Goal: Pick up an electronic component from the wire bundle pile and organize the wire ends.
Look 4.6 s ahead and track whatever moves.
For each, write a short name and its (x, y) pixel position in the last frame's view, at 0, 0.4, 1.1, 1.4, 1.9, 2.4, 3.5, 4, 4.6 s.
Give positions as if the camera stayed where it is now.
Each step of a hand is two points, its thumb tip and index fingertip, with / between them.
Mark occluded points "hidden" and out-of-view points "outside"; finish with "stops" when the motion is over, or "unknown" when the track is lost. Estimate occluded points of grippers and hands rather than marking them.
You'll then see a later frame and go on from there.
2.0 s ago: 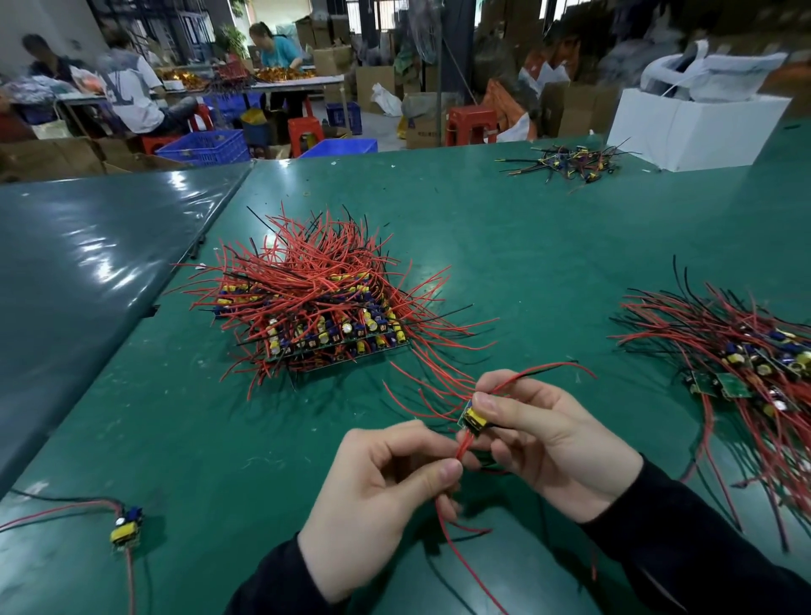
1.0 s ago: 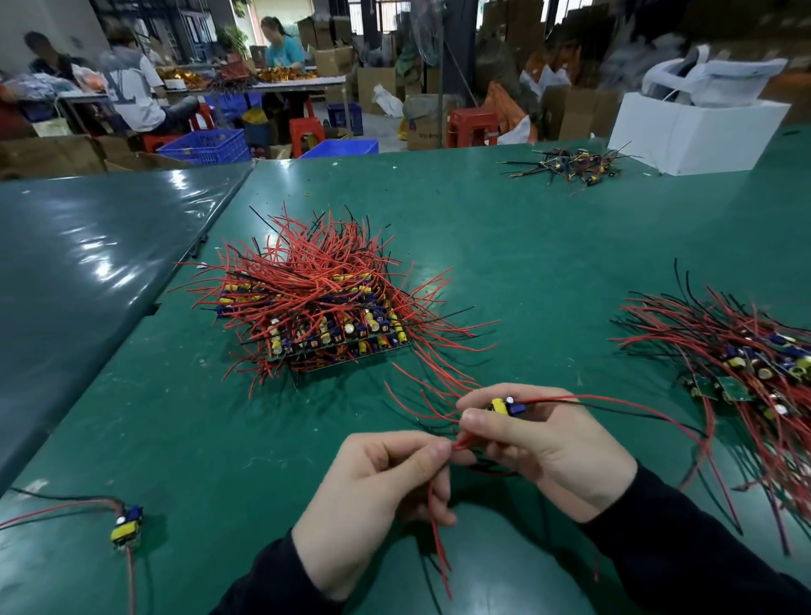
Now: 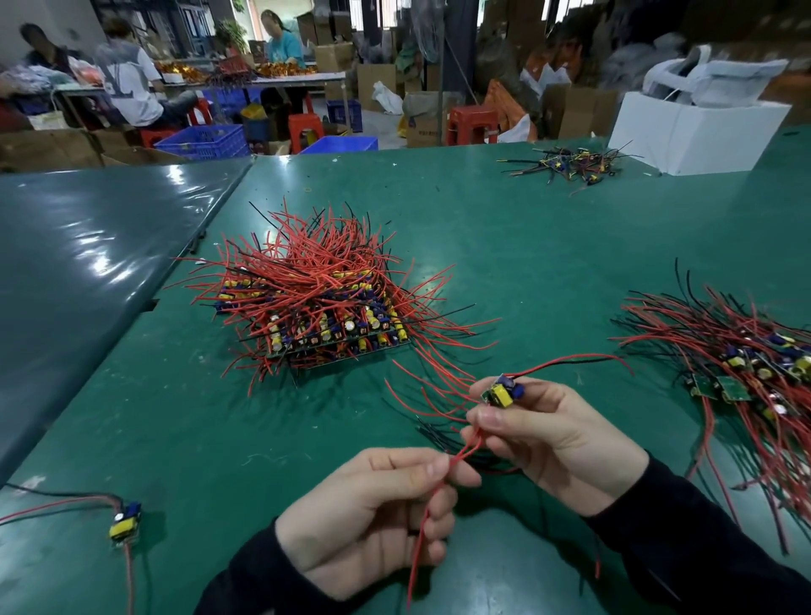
small circuit board with red and black wires: (503, 392) (494, 404) (485, 402) (477, 412) (480, 413) (498, 386) (521, 370) (541, 357) (532, 376)
left hand: (470, 478)/(482, 493) (488, 496)/(470, 523) (451, 440)/(453, 461) (434, 440)/(440, 481) (432, 438)/(447, 464) (444, 455)/(463, 477) (441, 452)/(453, 469) (433, 452)/(446, 471) (412, 429)/(425, 450)
right hand: (488, 438)/(470, 400) (476, 448)/(457, 415) (462, 437)/(451, 404) (448, 449)/(445, 418) (450, 441)/(447, 411) (473, 420)/(463, 386) (490, 396)/(489, 368) (510, 378)/(510, 347) (496, 394)/(490, 368)

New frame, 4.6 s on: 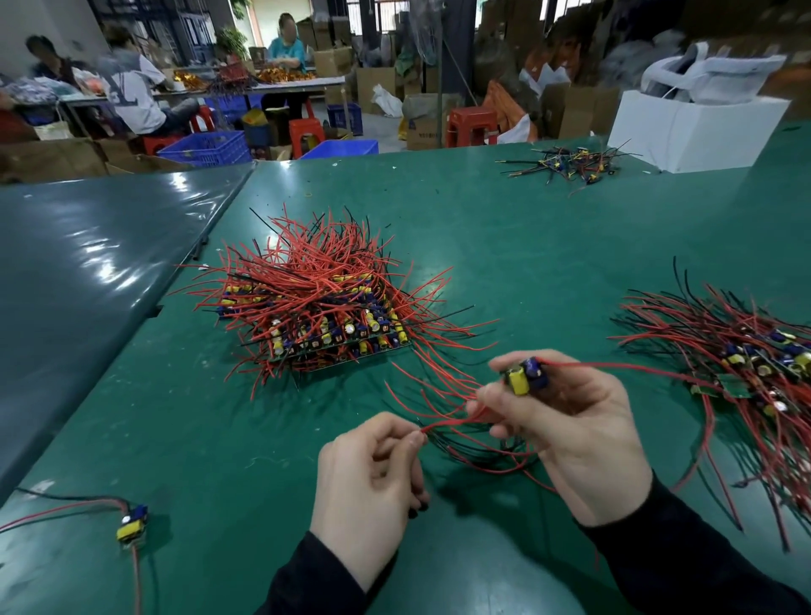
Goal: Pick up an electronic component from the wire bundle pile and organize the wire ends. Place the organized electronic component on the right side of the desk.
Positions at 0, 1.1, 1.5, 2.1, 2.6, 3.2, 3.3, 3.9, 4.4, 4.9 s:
small circuit board with red and black wires: (525, 377) (457, 419) (467, 403) (495, 386) (596, 372) (721, 355) stops
small circuit board with red and black wires: (497, 417) (497, 417) (497, 417) (497, 417) (497, 417) (484, 407) (448, 396) (399, 450) (426, 466) (403, 474)
strip of joined circuit boards with wires: (522, 425) (522, 425) (522, 425) (522, 425) (522, 425) (507, 412) (472, 399) (429, 453) (462, 469) (457, 475)
left hand: (411, 431)/(423, 451) (449, 463)/(468, 477) (443, 438)/(465, 462) (488, 477)/(510, 530) (495, 490)/(516, 516) (359, 418)/(355, 378) (364, 436)/(359, 375) (429, 428)/(426, 434) (437, 475)/(439, 463) (418, 485)/(415, 478)
right hand: (489, 395)/(484, 369) (458, 421)/(440, 424) (471, 396)/(454, 405) (495, 367)/(473, 376) (693, 341)/(699, 315) (482, 410)/(495, 394) (453, 401)/(466, 392) (423, 461)/(435, 464) (439, 472)/(452, 487) (436, 469)/(439, 485)

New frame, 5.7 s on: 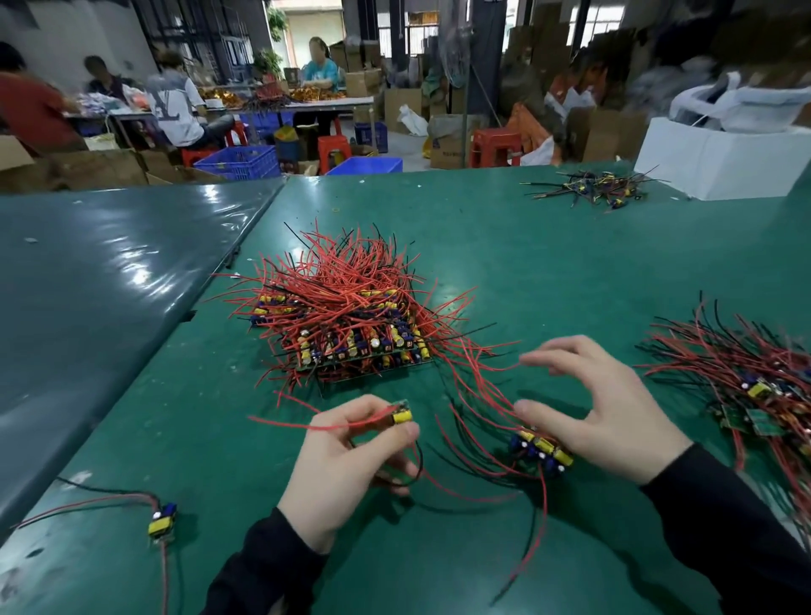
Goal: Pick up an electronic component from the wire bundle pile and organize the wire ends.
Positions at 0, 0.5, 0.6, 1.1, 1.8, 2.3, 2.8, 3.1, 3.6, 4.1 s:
small circuit board with red and black wires: (400, 415) (442, 458) (467, 453) (481, 395) (438, 445) (397, 437) (414, 453) (441, 462) (455, 489) hidden
left hand: (419, 433)/(406, 435) (454, 499)/(443, 427) (437, 459)/(410, 386) (449, 487)/(460, 507) (445, 429)/(449, 422) (404, 411)/(410, 417) (424, 421)/(424, 427) (447, 444)/(450, 452) (460, 457)/(460, 441) (438, 435)/(465, 443)
right hand: (509, 409)/(513, 369) (440, 454)/(441, 451) (448, 433)/(458, 446) (489, 402)/(493, 396) (446, 461)/(460, 446) (425, 477)/(426, 478) (469, 433)/(432, 437) (420, 463)/(420, 489) (429, 481)/(432, 511) (432, 470)/(442, 508)

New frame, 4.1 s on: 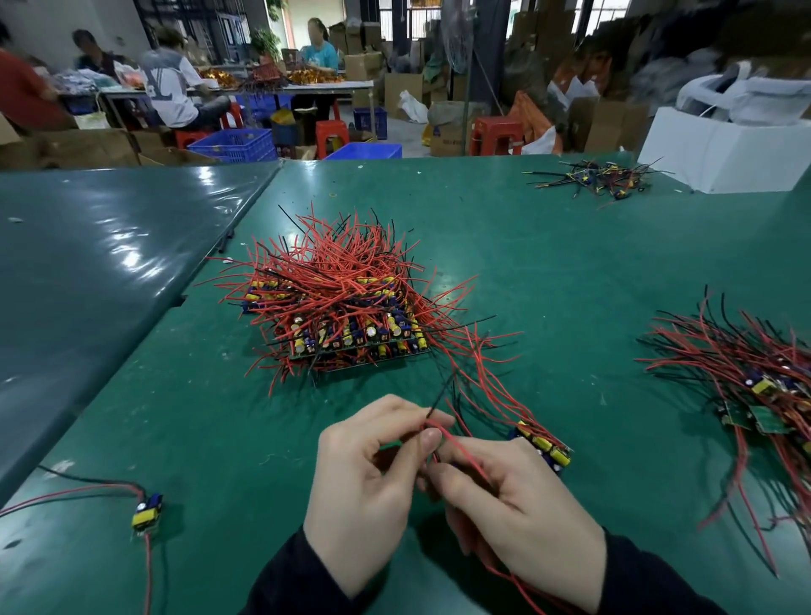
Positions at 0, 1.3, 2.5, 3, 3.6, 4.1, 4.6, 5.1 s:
small circuit board with red and black wires: hidden (468, 506) (479, 527) (468, 556) (473, 518) (477, 490) (484, 487) (485, 499)
left hand: (434, 428)/(463, 436) (427, 417)/(439, 429) (389, 415)/(402, 395) (380, 409)/(389, 387) (346, 375)/(351, 382) (398, 402)/(415, 388) (433, 426)/(439, 407) (412, 418)/(428, 403)
right hand: (427, 464)/(437, 503) (425, 457)/(435, 511) (420, 481)/(450, 536) (408, 512)/(439, 566) (430, 467)/(455, 511) (443, 442)/(457, 489) (441, 443)/(455, 493) (434, 453)/(464, 508)

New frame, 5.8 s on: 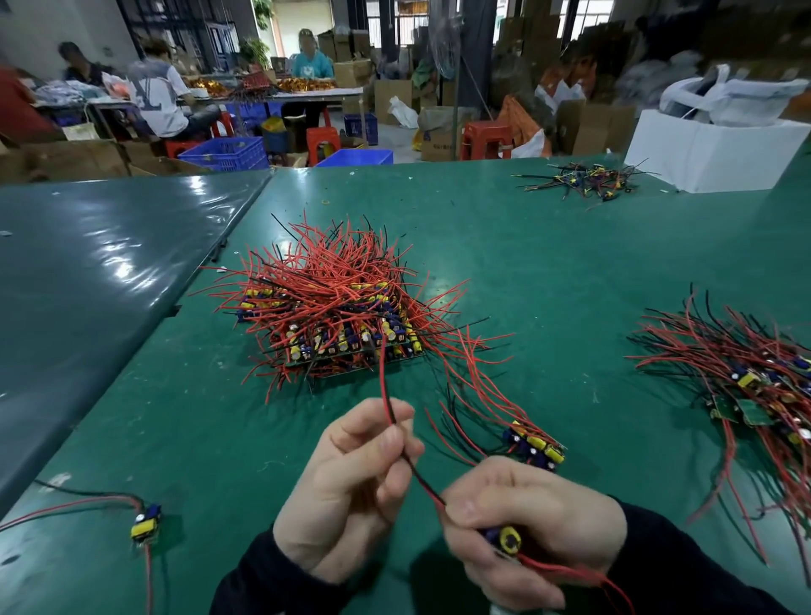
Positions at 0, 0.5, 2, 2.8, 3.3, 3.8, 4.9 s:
small circuit board with red and black wires: (503, 539) (475, 517) (477, 415) (467, 432) (468, 432) (471, 412) (495, 381)
left hand: (408, 452)/(407, 411) (399, 411)/(404, 403) (477, 466)/(478, 462) (455, 450)/(471, 481) (459, 468)/(474, 491) (454, 454)/(468, 485) (480, 505)/(496, 525)
right hand: (435, 498)/(474, 543) (423, 480)/(451, 526) (478, 393)/(451, 388) (463, 424)/(448, 434) (464, 427)/(456, 429) (470, 407)/(459, 406) (477, 415)/(463, 416)

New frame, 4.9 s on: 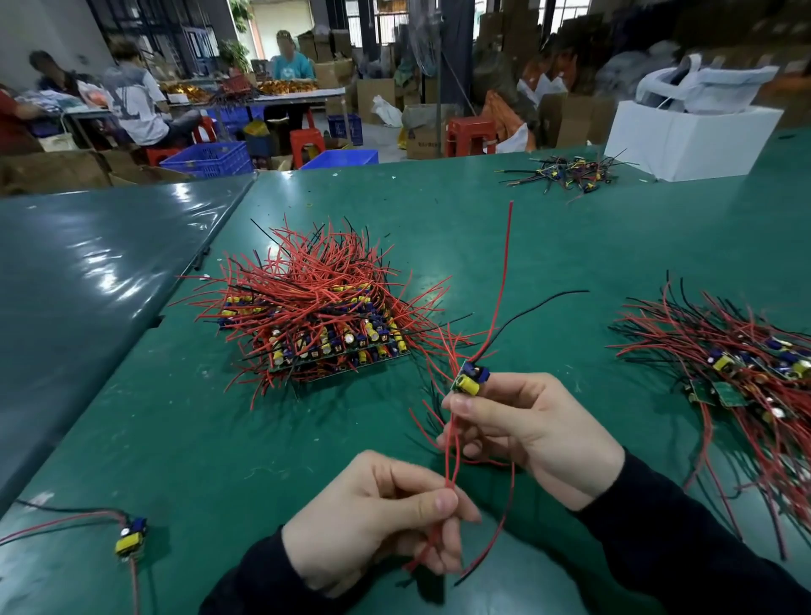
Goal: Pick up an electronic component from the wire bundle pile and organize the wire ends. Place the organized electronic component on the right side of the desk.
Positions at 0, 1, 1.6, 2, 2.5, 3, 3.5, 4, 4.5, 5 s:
small circuit board with red and black wires: (471, 378) (501, 351) (474, 372) (454, 392) (460, 389) (457, 400) (484, 397) (646, 310) (718, 370) (718, 370)
strip of joined circuit boards with wires: hidden (508, 440) (508, 440) (508, 440) (508, 440) (508, 440) (508, 440) (508, 440) (508, 440) (431, 412)
left hand: (461, 501)/(476, 520) (411, 444)/(421, 466) (426, 471)/(463, 490) (435, 453)/(450, 477) (424, 445)/(442, 479) (420, 436)/(427, 471) (437, 456)/(446, 480) (436, 436)/(437, 470) (427, 430)/(415, 462) (405, 423)/(399, 406)
right hand: (453, 412)/(441, 414) (476, 376)/(465, 371) (457, 397)/(450, 404) (428, 418)/(434, 425) (441, 422)/(440, 430) (440, 426)/(437, 431) (445, 433)/(443, 422) (635, 353)/(627, 338) (633, 332)/(646, 323) (433, 429)/(434, 424)

